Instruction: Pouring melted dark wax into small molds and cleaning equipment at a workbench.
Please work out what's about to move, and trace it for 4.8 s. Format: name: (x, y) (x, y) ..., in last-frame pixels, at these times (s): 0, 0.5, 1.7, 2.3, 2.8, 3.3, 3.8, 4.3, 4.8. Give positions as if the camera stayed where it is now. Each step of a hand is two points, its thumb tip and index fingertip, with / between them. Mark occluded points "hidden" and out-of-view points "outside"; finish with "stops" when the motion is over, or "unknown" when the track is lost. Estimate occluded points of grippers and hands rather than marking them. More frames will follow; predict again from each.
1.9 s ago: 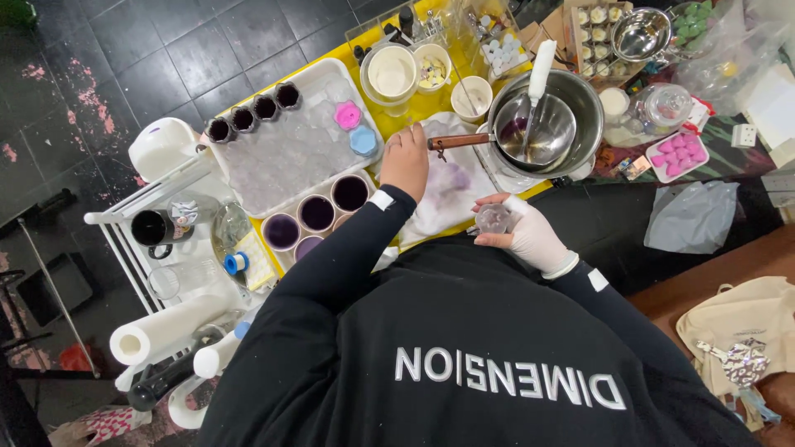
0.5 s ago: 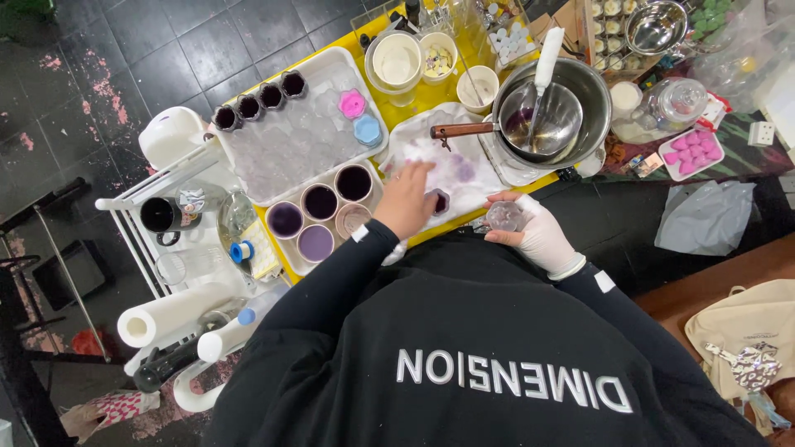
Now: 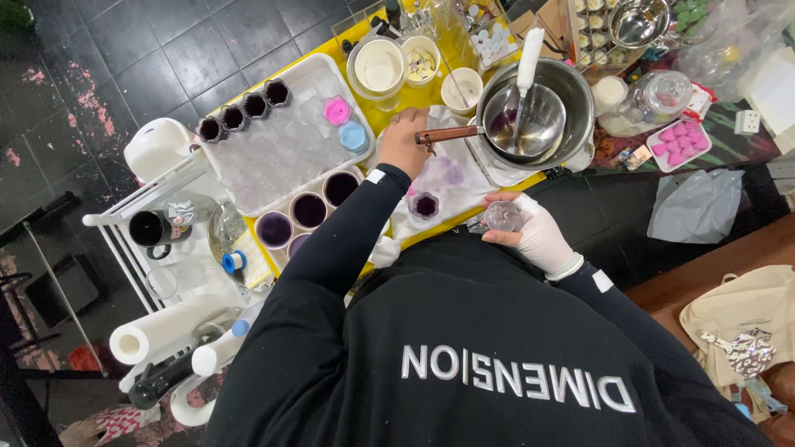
clear plastic mold: (501, 217) (507, 220) (467, 214) (444, 219) (448, 221) (442, 213) (397, 179) stops
white paper tissue: (384, 252) (384, 252) (384, 252) (381, 265) (411, 210) (417, 193) (473, 166) (409, 235) (397, 226)
left hand: (428, 141)/(426, 107) (457, 199)/(468, 169) (382, 242)/(380, 232) (381, 277)/(378, 258) (425, 217)/(416, 189) (454, 232)/(421, 179) (422, 197)/(378, 159) (349, 182)/(396, 155) (373, 178)/(400, 149)
right hand: (487, 238)/(486, 200) (493, 242)/(494, 203) (464, 244)/(449, 202) (450, 249)/(425, 213) (473, 258)/(425, 212) (460, 250)/(426, 192) (460, 180)/(470, 134) (431, 226)/(403, 224) (419, 215)/(392, 198)

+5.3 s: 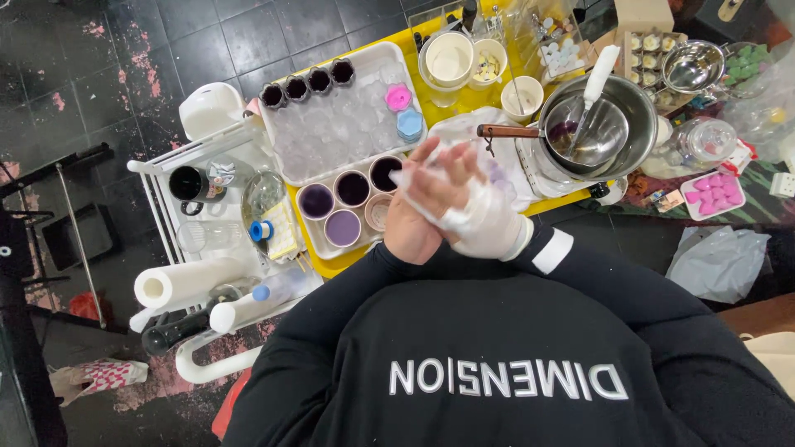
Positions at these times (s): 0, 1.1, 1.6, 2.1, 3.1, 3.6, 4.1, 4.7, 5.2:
clear plastic mold: (430, 164) (440, 175) (447, 171) (407, 176) (437, 197) (428, 189) (418, 180) (406, 178) (411, 181)
white paper tissue: (422, 199) (469, 183) (480, 168) (474, 166) (490, 203) (443, 173) (428, 209) (437, 194) (444, 217)
left hand: (405, 164)/(435, 141) (466, 192)/(428, 131) (458, 200)/(409, 144) (426, 179)/(412, 153) (460, 215)/(453, 179) (431, 167)/(433, 143) (400, 168)/(443, 153) (408, 180)/(426, 144) (404, 197)/(429, 153)
right hand: (437, 209)/(416, 179) (477, 192)/(450, 165) (480, 180)/(464, 161) (483, 174)/(476, 129) (481, 208)/(488, 188) (464, 190)/(444, 173) (451, 213)/(424, 203) (454, 210)/(431, 194) (458, 219)/(439, 214)

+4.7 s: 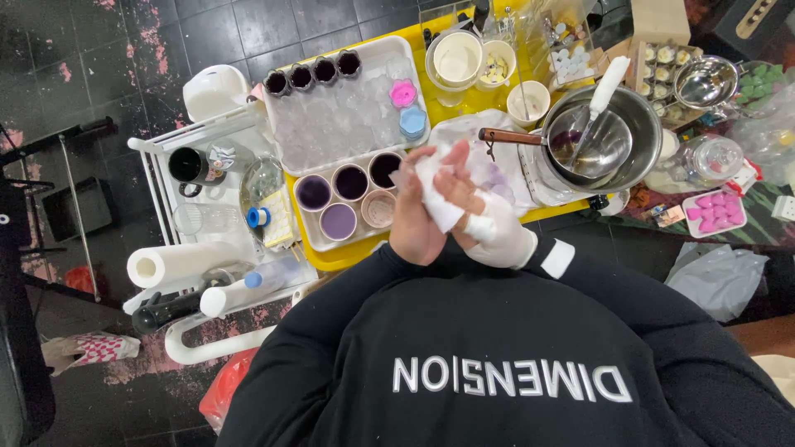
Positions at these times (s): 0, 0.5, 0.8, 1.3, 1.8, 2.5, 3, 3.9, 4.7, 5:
clear plastic mold: (410, 178) (417, 180) (450, 196) (468, 218) (435, 194) (427, 196) (434, 195) (469, 174) stops
white paper tissue: (440, 196) (446, 219) (474, 180) (464, 180) (487, 194) (447, 241) (457, 182) (593, 181) (539, 184) (545, 186)
left hand: (412, 180)/(433, 145) (407, 197)/(435, 154) (465, 223)/(450, 169) (476, 230)/(472, 187) (455, 216)/(429, 171) (416, 199)/(437, 175) (463, 203)/(439, 140) (454, 185)/(467, 163) (401, 154)/(400, 114) (398, 137)/(401, 110)
right hand: (456, 213)/(434, 195) (459, 222)/(441, 217) (479, 191)/(461, 177) (489, 193)/(462, 181) (514, 195)/(482, 178) (475, 241)/(450, 234) (467, 209)/(453, 185) (617, 208)/(609, 175) (561, 202)/(552, 176) (566, 206)/(556, 180)

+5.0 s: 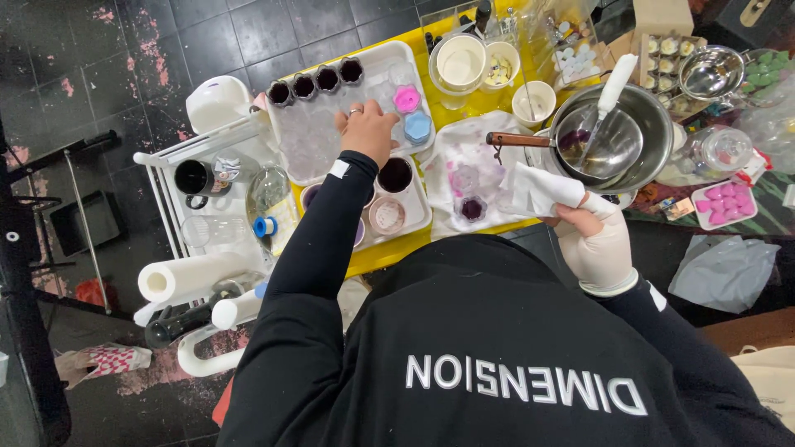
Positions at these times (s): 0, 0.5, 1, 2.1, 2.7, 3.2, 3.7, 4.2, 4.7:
white paper tissue: (542, 191) (549, 193) (477, 195) (481, 201) (484, 197) (480, 191) (494, 217) (483, 231) (496, 232)
left hand: (395, 147)/(396, 121) (395, 163)/(403, 138) (471, 201)/(469, 170) (464, 183)/(464, 182) (464, 191)/(461, 188) (461, 194)/(468, 196) (457, 232)/(490, 216) (374, 106)/(380, 79) (381, 71)/(414, 78)
right hand: (564, 210)/(553, 185) (567, 211)/(554, 184) (495, 202)/(475, 190) (490, 220)/(476, 199) (503, 211)/(505, 200) (500, 206)/(486, 192) (508, 211)/(494, 193) (494, 236)/(483, 218) (505, 237)/(496, 221)

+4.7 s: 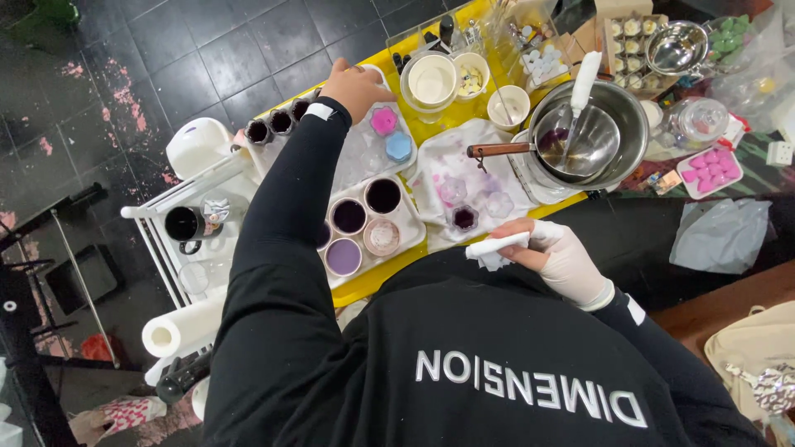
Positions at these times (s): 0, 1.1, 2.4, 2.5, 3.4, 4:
white paper tissue: (496, 248) (512, 170) (512, 229) (506, 229) (469, 199) (458, 257)
clear plastic mold: (371, 82) (439, 200) (502, 264) (501, 265) (437, 221) (444, 226)
left hand: (362, 97)/(394, 100) (432, 221)/(426, 176) (509, 286)/(502, 257) (508, 277)/(513, 257) (406, 190)/(441, 187) (417, 191)/(448, 207)
right hand: (505, 252)/(494, 237) (521, 181)/(510, 154) (524, 230)/(487, 228) (524, 221)/(485, 240) (481, 209)/(474, 183) (474, 268)/(445, 263)

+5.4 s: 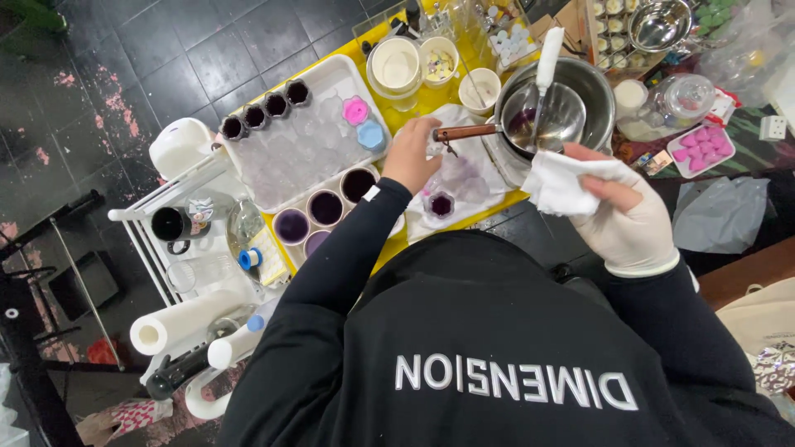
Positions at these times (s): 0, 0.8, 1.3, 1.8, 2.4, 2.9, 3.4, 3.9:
white paper tissue: (562, 184) (539, 193) (504, 210) (511, 210) (458, 203) (433, 208) (468, 182) (459, 225)
clear plastic mold: hidden hidden hidden (339, 115) (365, 237) (381, 248) (428, 210) (432, 216)
left hand: (438, 157)/(436, 123) (417, 186)/(424, 153) (343, 129)/(340, 93) (346, 135)/(332, 110) (361, 257)/(359, 211) (361, 268)/(390, 224) (436, 239)/(427, 196) (431, 234)/(439, 196)
right hand: (594, 183)/(572, 149) (564, 188)/(542, 161) (522, 202)/(498, 183) (530, 205)/(507, 183) (476, 196)/(452, 185) (447, 204)/(419, 183) (476, 193)/(456, 164) (481, 235)/(453, 241)

